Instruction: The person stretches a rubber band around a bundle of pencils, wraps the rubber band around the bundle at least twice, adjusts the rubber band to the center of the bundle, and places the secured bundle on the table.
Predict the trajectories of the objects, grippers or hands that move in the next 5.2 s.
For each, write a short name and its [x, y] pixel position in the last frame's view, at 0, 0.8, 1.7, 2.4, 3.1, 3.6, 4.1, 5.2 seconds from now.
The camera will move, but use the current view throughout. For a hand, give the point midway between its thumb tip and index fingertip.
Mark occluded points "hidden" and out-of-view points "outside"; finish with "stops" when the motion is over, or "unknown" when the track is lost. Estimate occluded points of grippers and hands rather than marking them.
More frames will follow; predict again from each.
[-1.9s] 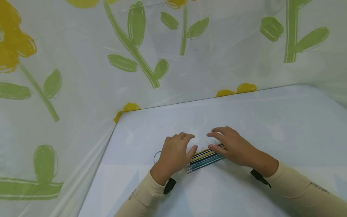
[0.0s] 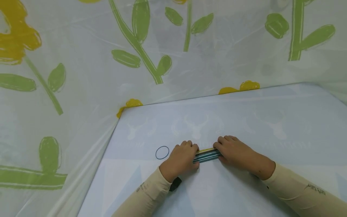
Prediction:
bundle of teal and yellow pencils: [209, 155] [208, 156] [209, 156] [210, 155] [215, 146] [220, 144] [221, 143] [223, 146]
left hand: [197, 158] [195, 160] [195, 163] [197, 161] [198, 151] [205, 147] [192, 126] [195, 127]
right hand: [218, 154] [217, 154] [218, 155] [220, 156] [215, 144] [220, 144] [220, 143] [216, 147]

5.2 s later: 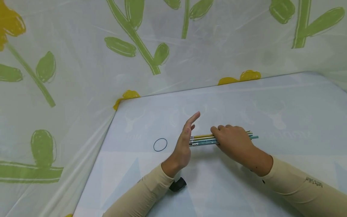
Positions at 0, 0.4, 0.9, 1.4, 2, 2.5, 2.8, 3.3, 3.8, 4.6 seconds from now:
bundle of teal and yellow pencils: [222, 139] [223, 139] [222, 136] [223, 136] [230, 134] [231, 134] [231, 134] [231, 135] [230, 135] [228, 137]
blue rubber band: [160, 145] [160, 145] [160, 145] [160, 145] [160, 145] [160, 145] [160, 145] [160, 145] [164, 141] [180, 137]
left hand: [194, 120] [195, 120] [191, 120] [181, 128] [166, 135] [159, 141] [160, 142] [160, 140] [160, 136] [173, 131]
right hand: [215, 140] [214, 141] [216, 139] [217, 138] [224, 136] [225, 136] [225, 136] [224, 137] [224, 136] [221, 139]

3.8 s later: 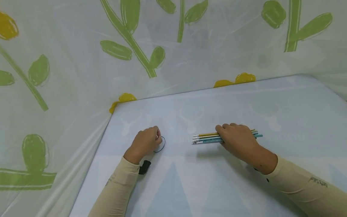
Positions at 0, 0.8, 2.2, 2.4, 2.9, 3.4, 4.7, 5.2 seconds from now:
blue rubber band: [160, 144] [176, 139] [192, 143] [193, 142] [195, 139] [197, 137] [199, 137] [200, 138]
left hand: [157, 138] [169, 134] [186, 141] [188, 142] [191, 145] [193, 146] [199, 150] [201, 151]

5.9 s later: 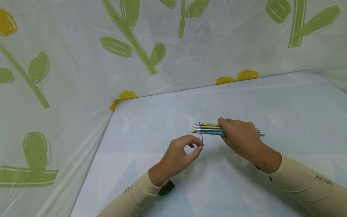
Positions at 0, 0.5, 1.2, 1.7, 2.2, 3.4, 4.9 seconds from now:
bundle of teal and yellow pencils: [227, 130] [226, 132] [226, 134] [225, 137] [224, 135] [223, 137] [229, 132]
blue rubber band: [201, 134] [200, 135] [198, 138] [197, 143] [198, 143] [197, 145] [198, 136]
left hand: [202, 148] [199, 144] [196, 141] [192, 140] [193, 140] [192, 142] [196, 138]
right hand: [221, 131] [220, 135] [217, 137] [214, 137] [214, 134] [216, 137] [220, 134]

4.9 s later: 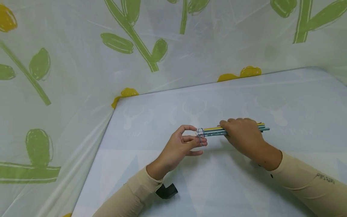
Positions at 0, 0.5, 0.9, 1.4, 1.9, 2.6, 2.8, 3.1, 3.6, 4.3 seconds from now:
bundle of teal and yellow pencils: [232, 130] [229, 131] [229, 132] [230, 133] [228, 135] [227, 136] [228, 133] stops
blue rubber band: [201, 134] [199, 134] [200, 135] [200, 136] [199, 138] [200, 141] [201, 137] [203, 132] [205, 132] [206, 134]
left hand: [198, 136] [200, 138] [200, 138] [202, 139] [202, 140] [207, 141] [208, 137] [208, 133] [204, 132] [208, 135]
right hand: [222, 132] [219, 133] [220, 133] [221, 133] [220, 136] [220, 138] [220, 134] [222, 131] stops

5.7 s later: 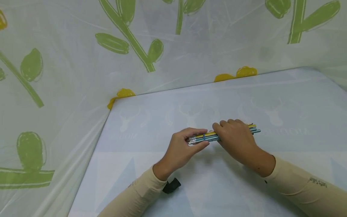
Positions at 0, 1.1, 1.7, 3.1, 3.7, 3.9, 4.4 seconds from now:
bundle of teal and yellow pencils: [223, 135] [222, 135] [221, 138] [221, 135] [219, 139] [219, 140] [217, 142]
blue rubber band: [204, 138] [205, 137] [206, 140] [205, 137] [206, 141] [207, 142] [207, 145]
left hand: [207, 139] [205, 139] [209, 141] [203, 139] [209, 143] [210, 143] [212, 145]
right hand: [217, 135] [217, 135] [216, 138] [219, 134] [218, 137] [218, 139] [216, 142]

